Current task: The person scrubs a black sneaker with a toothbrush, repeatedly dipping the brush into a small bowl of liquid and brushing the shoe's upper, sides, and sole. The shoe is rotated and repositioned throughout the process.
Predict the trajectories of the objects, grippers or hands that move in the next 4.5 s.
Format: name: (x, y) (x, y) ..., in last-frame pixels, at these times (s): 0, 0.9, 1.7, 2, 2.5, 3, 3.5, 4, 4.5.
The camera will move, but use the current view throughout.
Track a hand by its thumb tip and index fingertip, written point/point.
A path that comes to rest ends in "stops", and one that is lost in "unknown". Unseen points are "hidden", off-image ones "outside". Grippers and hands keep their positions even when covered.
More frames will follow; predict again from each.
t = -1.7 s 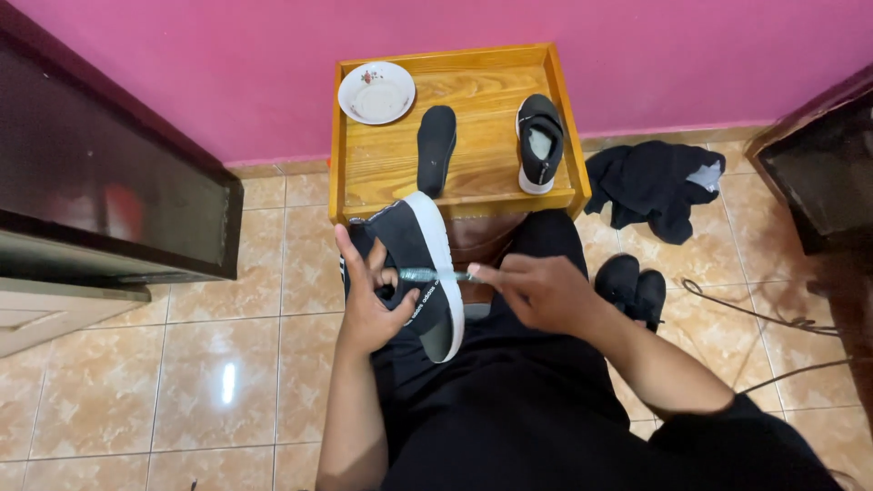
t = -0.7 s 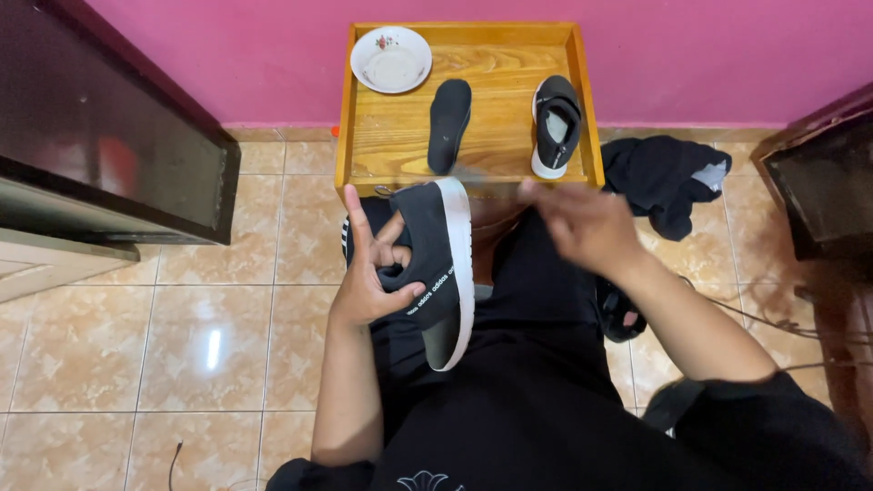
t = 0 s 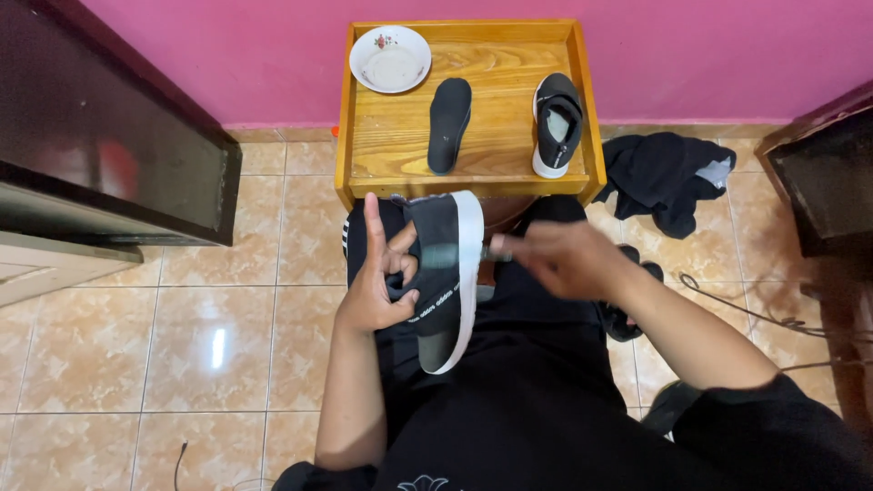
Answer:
teal toothbrush: (471, 252) (483, 208) (473, 259) (479, 220) (470, 263) (477, 227) (475, 243) (481, 232) (484, 249)
left hand: (419, 291)/(364, 199) (420, 290)/(394, 193) (423, 290)/(420, 201) (421, 286)/(413, 199) (427, 286)/(419, 199) (426, 282)/(413, 196) (425, 286)/(415, 197) (425, 292)/(416, 203) (420, 286)/(406, 199)
right hand: (524, 260)/(496, 254) (533, 220)/(508, 210) (528, 255)/(499, 254) (534, 228)/(505, 216) (522, 262)/(489, 255) (534, 236)/(495, 221) (532, 246)/(489, 237) (532, 234)/(505, 229) (526, 260)/(505, 251)

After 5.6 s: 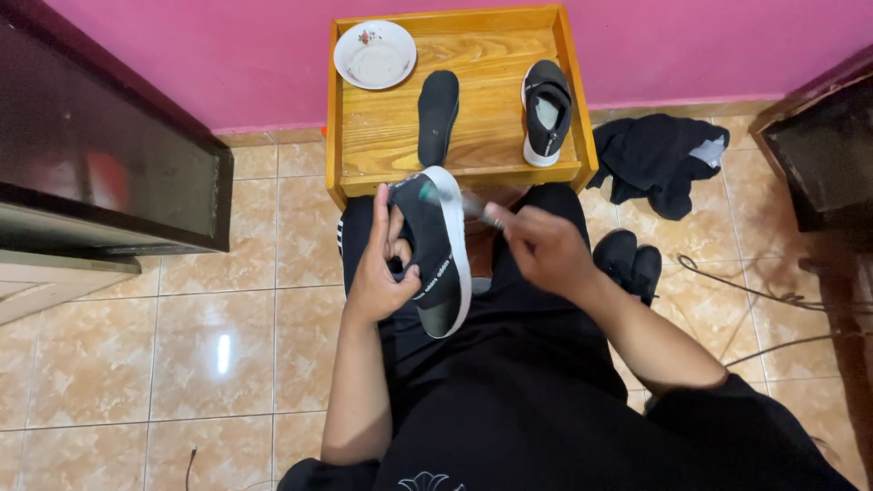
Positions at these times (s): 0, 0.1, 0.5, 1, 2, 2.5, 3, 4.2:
black sneaker with white sole: (432, 252) (431, 252) (426, 248) (460, 205) (448, 255) (447, 243) (403, 200) (413, 212)
teal toothbrush: (467, 206) (458, 235) (524, 163) (510, 166) (467, 210) (459, 224) (431, 95) (388, 60)
left hand: (414, 269)/(378, 189) (410, 269)/(374, 187) (400, 231)/(343, 189) (463, 235)/(423, 197) (432, 242)/(426, 218) (427, 233)/(425, 214) (397, 211)/(397, 209) (401, 216)/(399, 205)
right hand: (501, 231)/(506, 243) (498, 248)/(499, 258) (541, 201)/(534, 172) (512, 224)/(528, 169) (504, 239)/(482, 222) (495, 246)/(476, 237) (451, 117)/(435, 95) (416, 88)/(400, 65)

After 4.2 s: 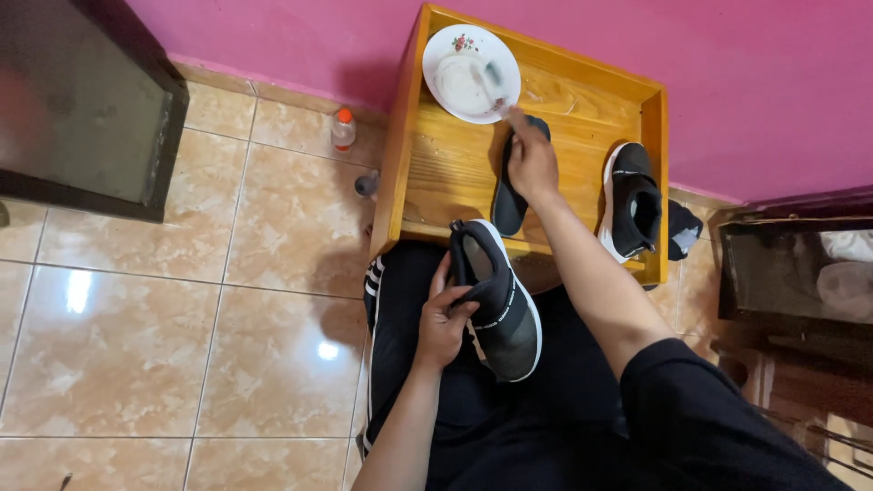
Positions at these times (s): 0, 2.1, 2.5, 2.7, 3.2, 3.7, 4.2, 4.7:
black sneaker with white sole: (494, 300) (487, 302) (497, 302) (497, 303) (500, 304) (498, 305) (497, 296) (516, 301)
teal toothbrush: (496, 98) hidden (534, 123) (509, 108) (513, 114) (508, 117) (538, 183) (531, 321)
left hand: (477, 299)/(477, 286) (458, 305)/(458, 299) (468, 300)/(470, 293) (472, 304)/(472, 293) (473, 304)/(477, 294) (471, 297)/(476, 292) (475, 293)/(477, 285) (518, 303)/(511, 293)

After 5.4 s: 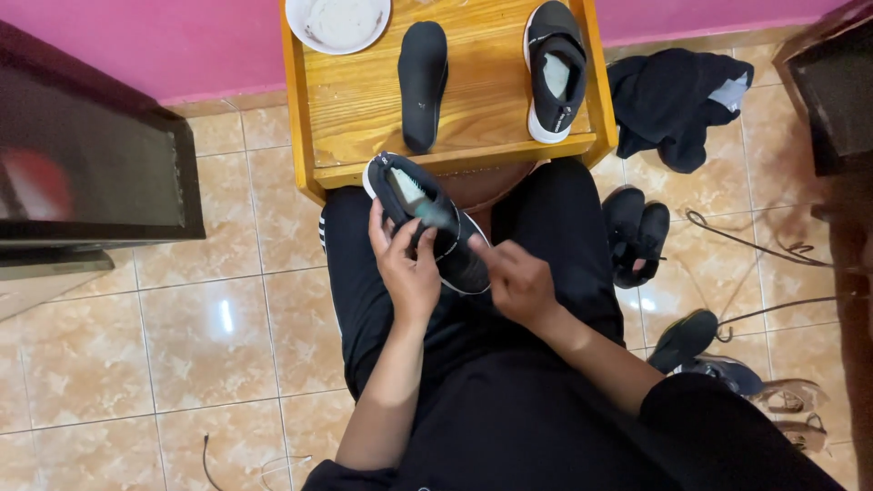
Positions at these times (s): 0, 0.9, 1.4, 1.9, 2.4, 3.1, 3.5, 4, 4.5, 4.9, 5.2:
black sneaker with white sole: (428, 225) (424, 237) (422, 238) (421, 255) (409, 258) (409, 255) (421, 263) (412, 260) (423, 270) (426, 270) (409, 244)
teal toothbrush: (457, 232) (453, 231) (445, 242) (463, 227) (444, 258) (429, 264) (447, 252) (438, 265) (467, 217) (468, 233) (476, 182)
left hand: (425, 226)/(428, 220) (416, 239)/(412, 233) (403, 247)/(403, 241) (387, 261)/(395, 263) (369, 266)/(374, 271) (367, 260)/(372, 257) (417, 277)/(383, 255) (408, 272)/(378, 261) (414, 278)/(386, 262) (415, 279)/(393, 260) (397, 250)/(368, 232)
right hand: (491, 262)/(470, 242) (489, 263)/(468, 242) (486, 268)/(463, 249) (492, 278)/(497, 297) (491, 278)/(487, 292) (476, 281)/(481, 299) (496, 271)/(469, 259) (494, 284)/(462, 266) (514, 255)/(478, 248) (526, 243)/(486, 235) (512, 205)/(490, 197)

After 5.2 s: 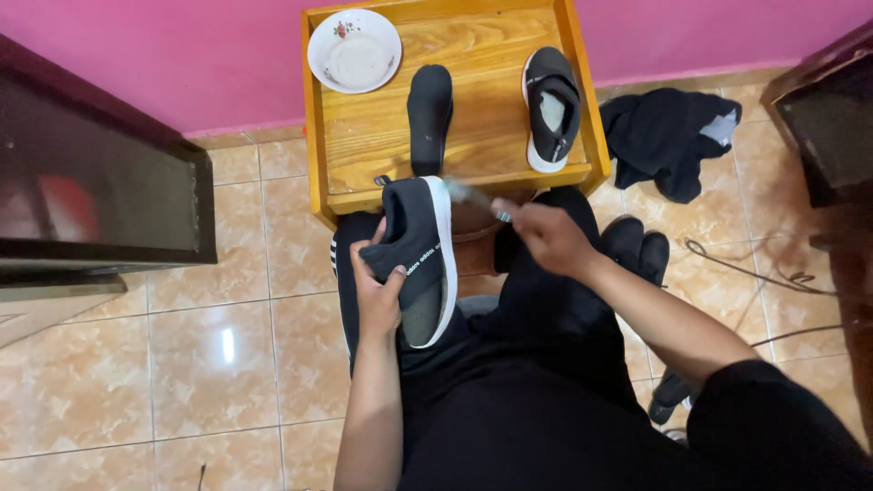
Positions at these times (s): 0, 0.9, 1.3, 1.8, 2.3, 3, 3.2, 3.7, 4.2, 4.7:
black sneaker with white sole: (416, 259) (434, 254) (440, 261) (431, 252) (427, 260) (399, 267) (404, 279) (424, 276) (416, 279) (420, 293)
teal toothbrush: (480, 202) (386, 64) (378, 43) (388, 59) (397, 44) (432, 266) (440, 267) (438, 285) (458, 256) (481, 234)
left hand: (405, 265)/(378, 248) (426, 261)/(403, 232) (416, 252)/(410, 237) (414, 240)/(403, 222) (415, 248)/(401, 238) (393, 269)/(362, 255) (403, 282)/(368, 266) (422, 291)/(379, 280) (420, 294)/(379, 284) (421, 309)/(391, 289)
right hand: (514, 223)/(493, 215) (399, 90)/(392, 61) (406, 75)/(385, 56) (409, 81)/(394, 64) (418, 78)/(408, 57) (475, 283)/(474, 291) (490, 284)/(465, 276) (483, 319)/(454, 297) (496, 295)/(483, 296) (532, 267)/(499, 256)

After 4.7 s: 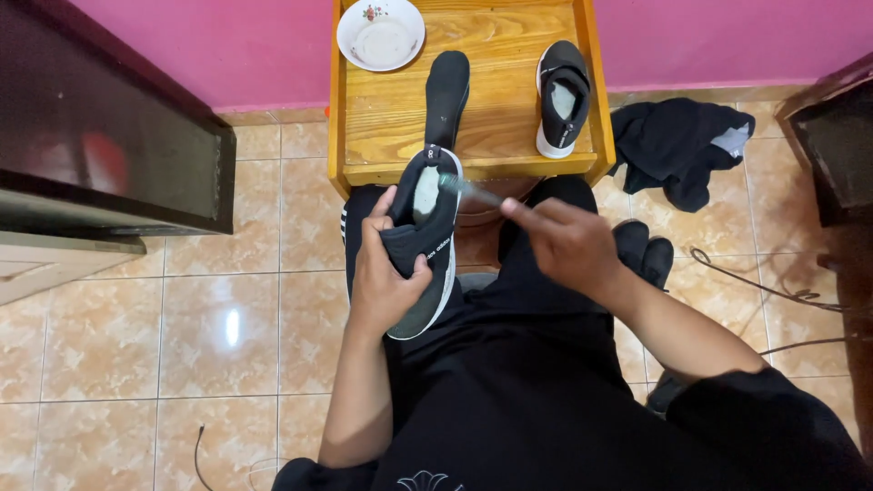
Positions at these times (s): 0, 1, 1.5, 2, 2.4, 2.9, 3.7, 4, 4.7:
black sneaker with white sole: (423, 245) (437, 249) (438, 250) (438, 253) (439, 251) (437, 243) (436, 218) (434, 214) (432, 212)
teal toothbrush: (484, 196) (464, 237) (476, 228) (494, 191) (504, 169) (476, 200) (483, 189) (502, 170) (499, 178)
left hand: (422, 261)/(396, 238) (431, 260)/(411, 242) (432, 260)/(415, 240) (429, 265)/(412, 242) (431, 266)/(417, 241) (431, 260)/(423, 240) (432, 248)/(434, 244) (434, 250)/(437, 248) (436, 243)/(439, 253)
right hand: (529, 232)/(499, 218) (518, 260)/(489, 241) (519, 262)/(508, 262) (549, 219)/(516, 212) (557, 206)/(524, 191) (519, 220)/(514, 232) (522, 226)/(500, 206) (524, 224)/(508, 198) (520, 230)/(506, 201)

